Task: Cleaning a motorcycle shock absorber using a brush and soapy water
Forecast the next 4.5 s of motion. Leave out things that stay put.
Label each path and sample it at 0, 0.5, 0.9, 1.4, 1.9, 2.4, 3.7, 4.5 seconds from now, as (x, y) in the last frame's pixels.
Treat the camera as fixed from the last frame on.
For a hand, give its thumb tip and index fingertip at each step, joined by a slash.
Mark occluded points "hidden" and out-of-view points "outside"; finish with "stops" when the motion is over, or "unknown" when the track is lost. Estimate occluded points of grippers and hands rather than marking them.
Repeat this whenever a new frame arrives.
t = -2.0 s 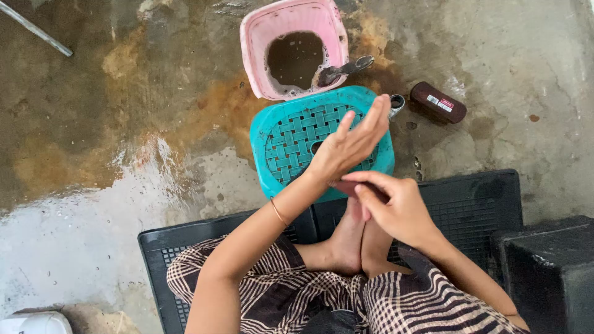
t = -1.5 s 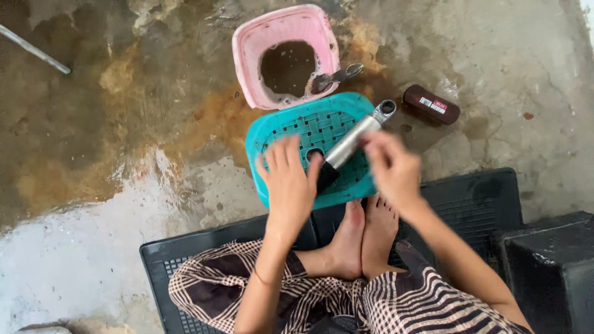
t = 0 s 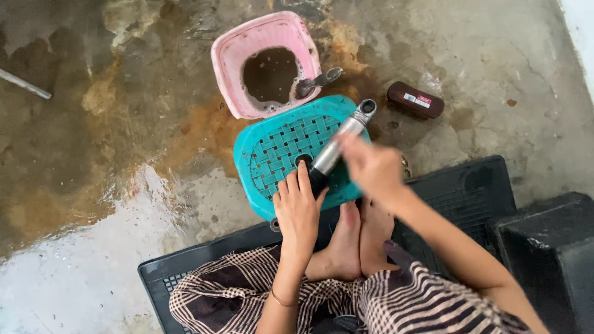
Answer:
folded maroon sandpaper: (345, 144) (325, 168) (329, 164) (346, 132) (351, 123) (339, 147) (361, 126) (346, 115)
right hand: (341, 148)/(341, 141) (328, 167)/(321, 161) (332, 162)/(326, 158) (345, 135)/(340, 132) (348, 127)/(344, 120) (340, 148)/(332, 145) (355, 133)/(355, 119) (344, 134)/(340, 119)

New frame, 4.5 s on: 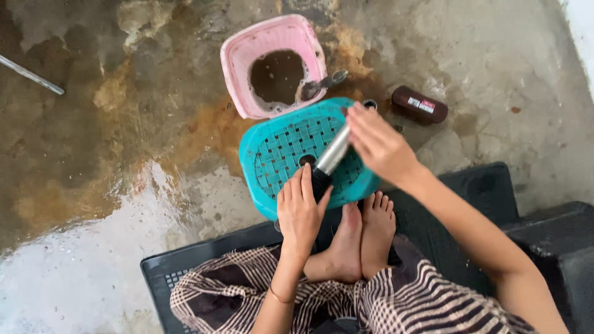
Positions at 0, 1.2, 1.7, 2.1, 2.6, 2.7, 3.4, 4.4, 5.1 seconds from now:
silver and black shock absorber: (326, 165) (326, 165) (325, 166) (321, 166) (311, 170) (313, 170) (310, 179) (310, 175) (312, 173)
folded maroon sandpaper: (351, 117) (331, 158) (372, 113) (372, 130) (348, 157) (348, 156) (389, 137) (355, 156) (357, 144)
left hand: (331, 185)/(306, 165) (332, 185)/(307, 166) (331, 188)/(307, 167) (330, 205)/(305, 174) (329, 214)/(312, 187) (311, 205)/(304, 177) (294, 192)/(297, 164) (339, 182)/(325, 145) (342, 172)/(323, 142)
right hand: (349, 135)/(345, 120) (335, 175)/(323, 163) (379, 119)/(374, 103) (379, 125)/(371, 110) (352, 155)/(339, 145) (355, 156)/(339, 145) (399, 137)/(387, 128) (347, 171)/(341, 156) (351, 164)/(346, 149)

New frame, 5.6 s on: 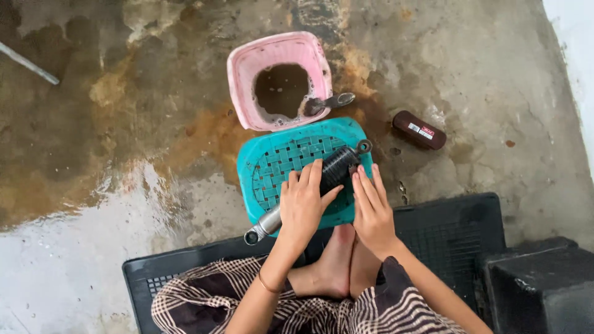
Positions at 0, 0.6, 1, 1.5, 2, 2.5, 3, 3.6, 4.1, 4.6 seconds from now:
silver and black shock absorber: (308, 191) (305, 189) (307, 193) (306, 198) (309, 189) (315, 186) (312, 185) (280, 164) (282, 155) (278, 151)
folded maroon sandpaper: (356, 175) (378, 183) (379, 178) (363, 178) (352, 166) (333, 176) (331, 181) (326, 173) (331, 175) (331, 175)
left hand: (341, 188)/(319, 161) (338, 188)/(316, 157) (330, 196)/(304, 166) (310, 214)/(288, 190) (320, 201)/(303, 175) (320, 198)/(310, 170) (321, 196)/(309, 167) (293, 171)/(265, 153) (281, 189)/(244, 166) (280, 187)/(254, 177)
right hand: (357, 192)/(353, 175) (386, 183)/(383, 168) (378, 182)/(377, 159) (366, 188)/(362, 167) (346, 180)/(349, 161) (336, 190)/(327, 177) (336, 196)/(326, 183) (320, 185)/(314, 172) (332, 114)/(357, 90) (313, 98)/(317, 92)

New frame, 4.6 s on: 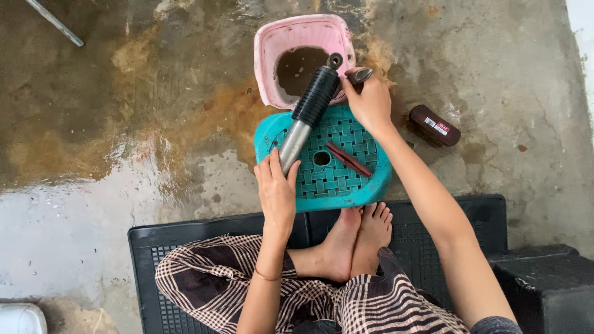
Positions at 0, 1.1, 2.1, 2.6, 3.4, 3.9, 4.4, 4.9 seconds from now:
silver and black shock absorber: (302, 126) (296, 99) stops
grey-handled paintbrush: (353, 79) (354, 65) (370, 52) (374, 67) (353, 90) (338, 105) (333, 69) (321, 96)
left hand: (299, 162)/(275, 150) (300, 130)/(275, 126) stops
right hand: (339, 81)/(343, 76) (371, 54)/(378, 58) (384, 44)/(392, 51) (385, 60)/(391, 64) (356, 85)/(364, 86) (338, 105)/(341, 107) (333, 75)/(332, 69) (330, 116)/(319, 111)

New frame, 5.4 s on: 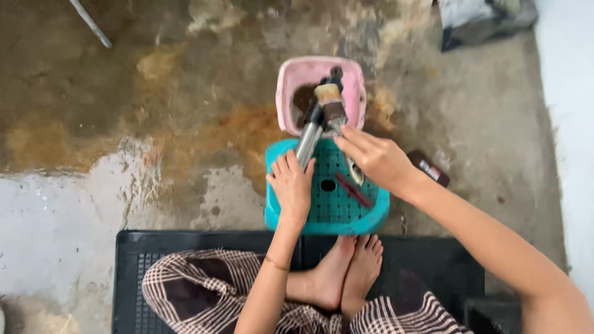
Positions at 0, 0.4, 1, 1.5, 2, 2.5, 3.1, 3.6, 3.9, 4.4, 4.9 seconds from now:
grey-handled paintbrush: (340, 130) (335, 153) (390, 111) (359, 107) (375, 79) (373, 66) (367, 25) (349, 55) (354, 37) (352, 50) (342, 50)
right hand: (348, 146)/(337, 140) (343, 171)/(331, 164) (387, 123)/(390, 121) (352, 109)/(356, 102) (361, 81)/(365, 76) (362, 66)/(405, 33) (358, 21)/outside (339, 57)/(361, 41) (344, 34)/(364, 20) (344, 46)/(378, 4) (332, 51)/(349, 30)

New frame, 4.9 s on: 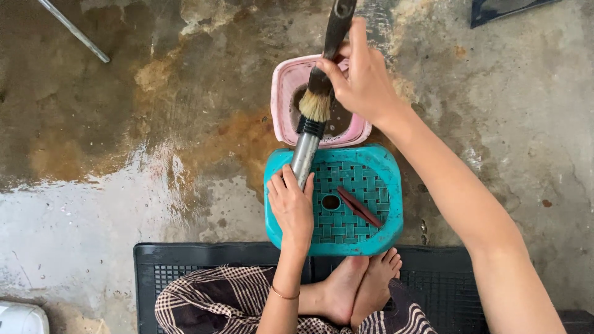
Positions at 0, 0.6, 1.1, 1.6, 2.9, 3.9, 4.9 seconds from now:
grey-handled paintbrush: (329, 58) (400, 28) (344, 92) (364, 54) (344, 58) (327, 132) (344, 75)
right hand: (318, 60)/(335, 32) (401, 20)/(468, 2) (332, 94)/(357, 61) (356, 47)/outside (335, 54)/outside (326, 123)/(321, 122) (332, 78)/(356, 42)

